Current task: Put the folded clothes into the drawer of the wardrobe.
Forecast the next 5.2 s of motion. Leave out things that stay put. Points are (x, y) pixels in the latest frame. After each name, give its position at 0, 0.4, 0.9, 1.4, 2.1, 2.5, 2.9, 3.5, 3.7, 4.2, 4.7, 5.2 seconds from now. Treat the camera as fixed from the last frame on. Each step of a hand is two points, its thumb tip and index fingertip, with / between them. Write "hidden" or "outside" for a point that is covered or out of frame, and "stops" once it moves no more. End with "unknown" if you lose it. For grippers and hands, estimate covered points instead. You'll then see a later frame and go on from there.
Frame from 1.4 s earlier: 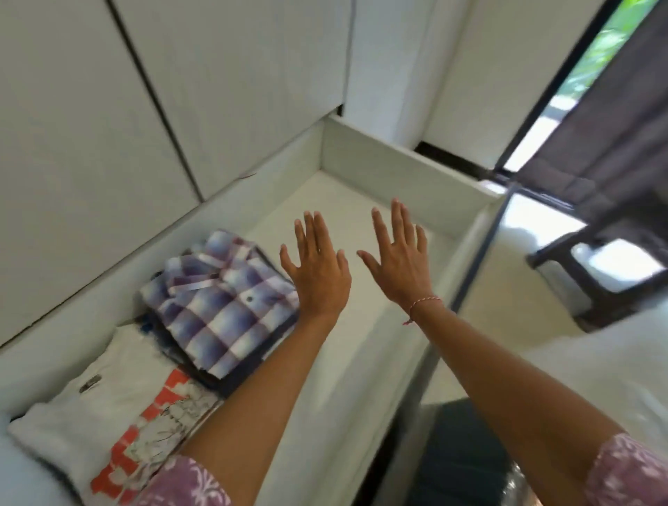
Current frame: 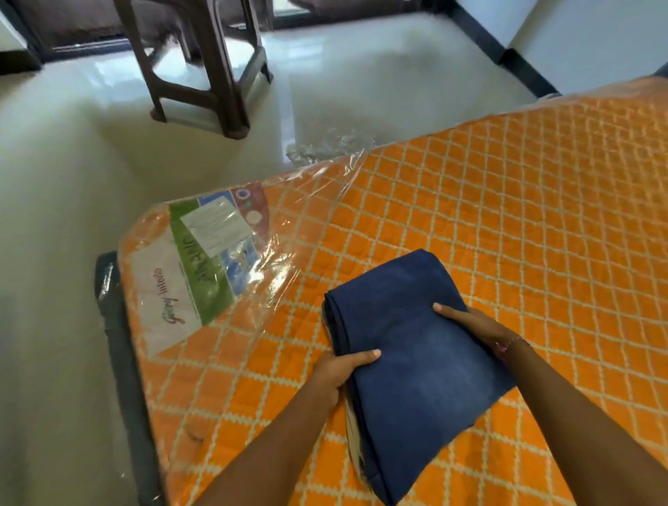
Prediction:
stack of folded blue jeans and beige trousers: (412, 365) (388, 356) (241, 252) outside outside outside outside outside outside outside outside hidden
left hand: (382, 353)/(365, 350) (352, 332)/(338, 329) (120, 197)/(130, 223) unknown
right hand: (427, 306)/(427, 310) (417, 317)/(413, 327) (245, 169)/(255, 196) unknown

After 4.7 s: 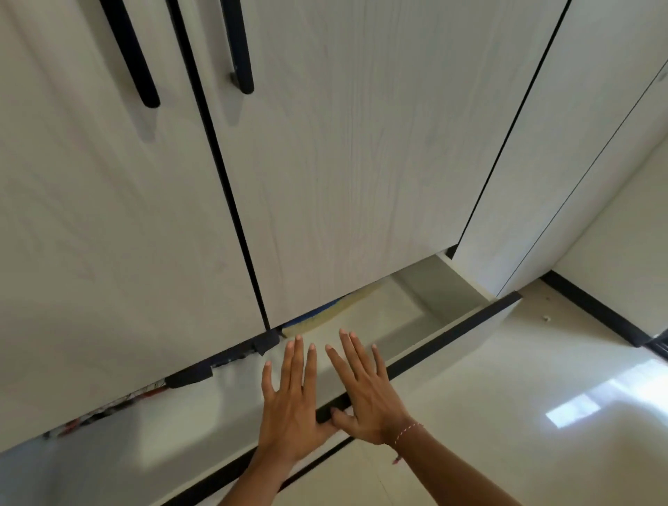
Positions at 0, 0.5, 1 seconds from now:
white wardrobe drawer: (271, 402) (251, 383) (255, 367)
left hand: (348, 399)/(309, 339) (268, 367)/(233, 303) (255, 345)/(228, 296)
right hand: (321, 395)/(329, 336) (283, 358)/(328, 292) (274, 336)/(324, 282)

